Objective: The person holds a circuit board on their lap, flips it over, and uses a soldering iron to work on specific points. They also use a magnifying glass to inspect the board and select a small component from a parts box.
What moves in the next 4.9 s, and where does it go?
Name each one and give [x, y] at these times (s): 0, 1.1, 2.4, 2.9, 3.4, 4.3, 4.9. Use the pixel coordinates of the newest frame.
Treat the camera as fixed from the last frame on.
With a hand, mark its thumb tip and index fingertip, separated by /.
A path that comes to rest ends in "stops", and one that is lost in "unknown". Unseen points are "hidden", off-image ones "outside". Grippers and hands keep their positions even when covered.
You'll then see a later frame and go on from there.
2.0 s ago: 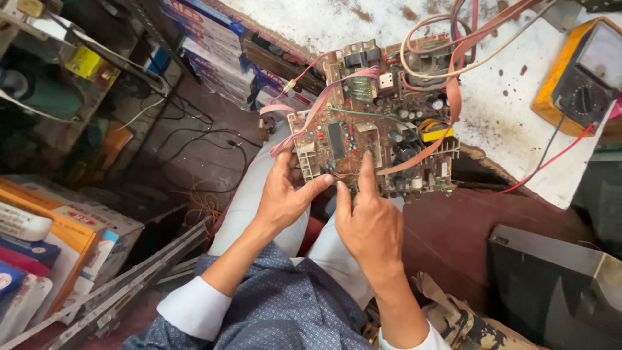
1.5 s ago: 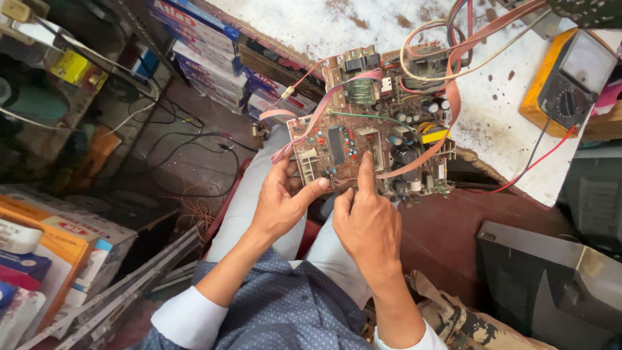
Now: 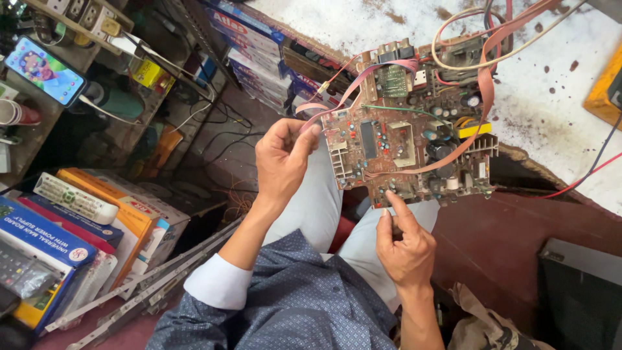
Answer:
large circuit board with wires: [413, 126] [429, 145] [410, 137] [420, 143] [431, 150] [450, 167] [453, 173]
left hand: [316, 129]/[313, 134] [356, 146]/[358, 143] [338, 143]/[342, 137] [349, 178]/[357, 175] [357, 187]/[367, 186] [370, 203]/[381, 205] [372, 209]/[381, 211]
right hand: [384, 213]/[391, 192] [395, 235]/[404, 211] [357, 203]/[364, 178] [386, 241]/[388, 230] [413, 249]/[418, 235] [447, 250]/[443, 232] [454, 260]/[453, 243]

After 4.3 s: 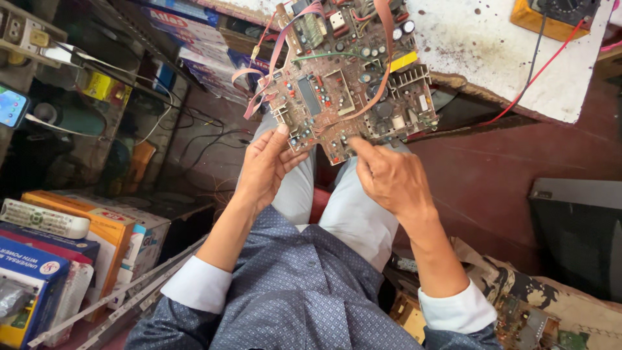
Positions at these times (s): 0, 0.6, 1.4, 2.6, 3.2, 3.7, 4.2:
large circuit board with wires: [348, 74] [350, 79] [345, 72] [329, 73] [320, 48] [317, 44] [312, 45]
left hand: [280, 127]/[296, 130] [282, 131]/[297, 135] [279, 125]/[295, 131] [267, 104]/[267, 82] [259, 86]/[262, 67] [257, 87]/[260, 68] [261, 84]/[257, 55]
right hand: [362, 156]/[354, 139] [366, 162]/[358, 143] [360, 154]/[350, 138] [325, 166]/[337, 135] [337, 151]/[373, 123] [318, 137]/[341, 107] [313, 140]/[313, 114]

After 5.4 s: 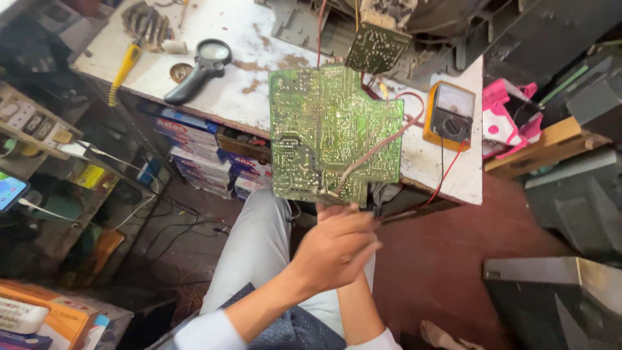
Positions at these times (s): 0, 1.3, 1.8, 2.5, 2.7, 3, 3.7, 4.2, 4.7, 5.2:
large circuit board with wires: [332, 134] [314, 125] [315, 125] [316, 124] [318, 124] [316, 125] [312, 125] [308, 140] [349, 189] [380, 203]
left hand: [374, 251]/[370, 241] [264, 176]/[277, 168] [281, 179]/[295, 176] [278, 184]/[306, 175] [279, 186]/[301, 176] [277, 184]/[301, 175] [284, 192]/[308, 172] [309, 213]/[318, 199] [327, 249]/[314, 215] [317, 246]/[310, 210]
right hand: [358, 208]/[342, 191] [333, 184]/[310, 166] [343, 193]/[335, 184] [313, 205]/[328, 198] [335, 210]/[343, 205] [363, 215]/[378, 210] [354, 221]/[364, 216] [347, 175]/[366, 161] [393, 215]/[371, 188] [420, 246]/[406, 218]

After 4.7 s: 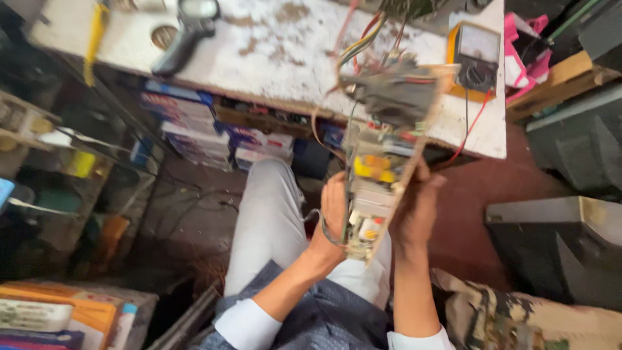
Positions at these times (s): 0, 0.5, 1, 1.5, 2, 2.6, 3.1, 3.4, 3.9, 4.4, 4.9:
large circuit board with wires: [389, 156] [427, 169] [428, 167] [428, 165] [358, 152] [336, 79] [343, 79] [348, 78] [344, 79] [341, 75] [351, 81]
yellow soldering iron: [98, 24] [98, 24] [98, 24] [98, 24] [98, 24] [98, 24] [98, 24] [98, 24] [82, 8] [173, 23] [159, 12]
left hand: [369, 221]/[354, 187] [356, 218]/[348, 182] [358, 220]/[353, 185] [350, 218]/[347, 188] [364, 229]/[362, 193] [325, 149]/[336, 149] [346, 154]/[347, 135] [342, 145]/[353, 148] [350, 147]/[358, 158] [343, 143]/[348, 148] [352, 145]/[361, 152]
right hand: [442, 181]/[408, 152] [480, 211]/[455, 182] [478, 212]/[457, 185] [460, 215]/[442, 194] [335, 203]/[367, 171] [304, 173]/[310, 154] [344, 186]/[344, 179] [233, 146]/[212, 127] [92, 42]/[83, 26] [178, 10]/[182, 15] outside/[172, 7]

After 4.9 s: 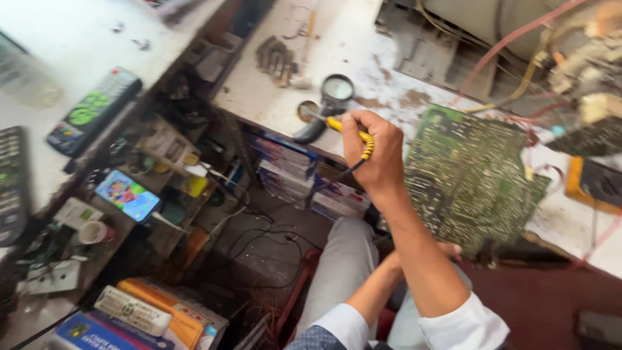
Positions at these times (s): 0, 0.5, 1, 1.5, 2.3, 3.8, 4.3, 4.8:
large circuit board with wires: [471, 180] [453, 181] stops
yellow soldering iron: [338, 125] outside [528, 333] [521, 330] [516, 328] [511, 316] [509, 322] [511, 324]
left hand: [464, 245]/[470, 252] [450, 254]/[455, 257] [453, 256]/[454, 249] stops
right hand: [346, 113]/[344, 119] outside [544, 342]/[538, 325] [520, 335]/[524, 322] [520, 335]/[520, 321] [527, 318]/[516, 311] [525, 328]/[513, 314] [526, 328]/[516, 315]

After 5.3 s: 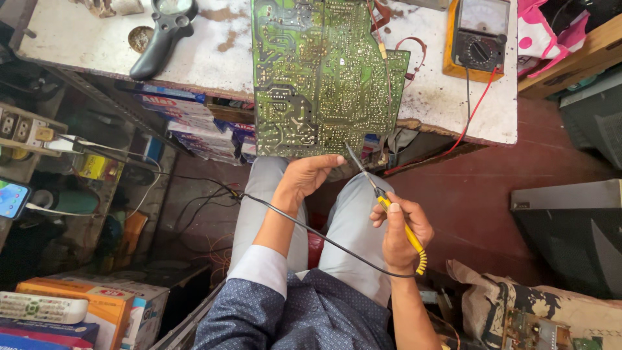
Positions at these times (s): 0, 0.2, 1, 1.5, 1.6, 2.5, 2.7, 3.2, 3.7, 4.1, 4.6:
yellow soldering iron: [387, 204] [386, 204] [409, 208] [447, 173] [455, 177] [381, 209] [379, 208] [374, 210] [360, 209] [465, 182] [465, 177]
right hand: [395, 206]/[389, 196] [396, 205]/[389, 197] [425, 207]/[413, 201] [464, 171]/[451, 166] [473, 173]/[459, 169] [379, 208]/[379, 195] [377, 207]/[377, 196] [368, 207]/[370, 194] [353, 201]/[352, 188] [483, 181]/[472, 174] [481, 173]/[468, 172]

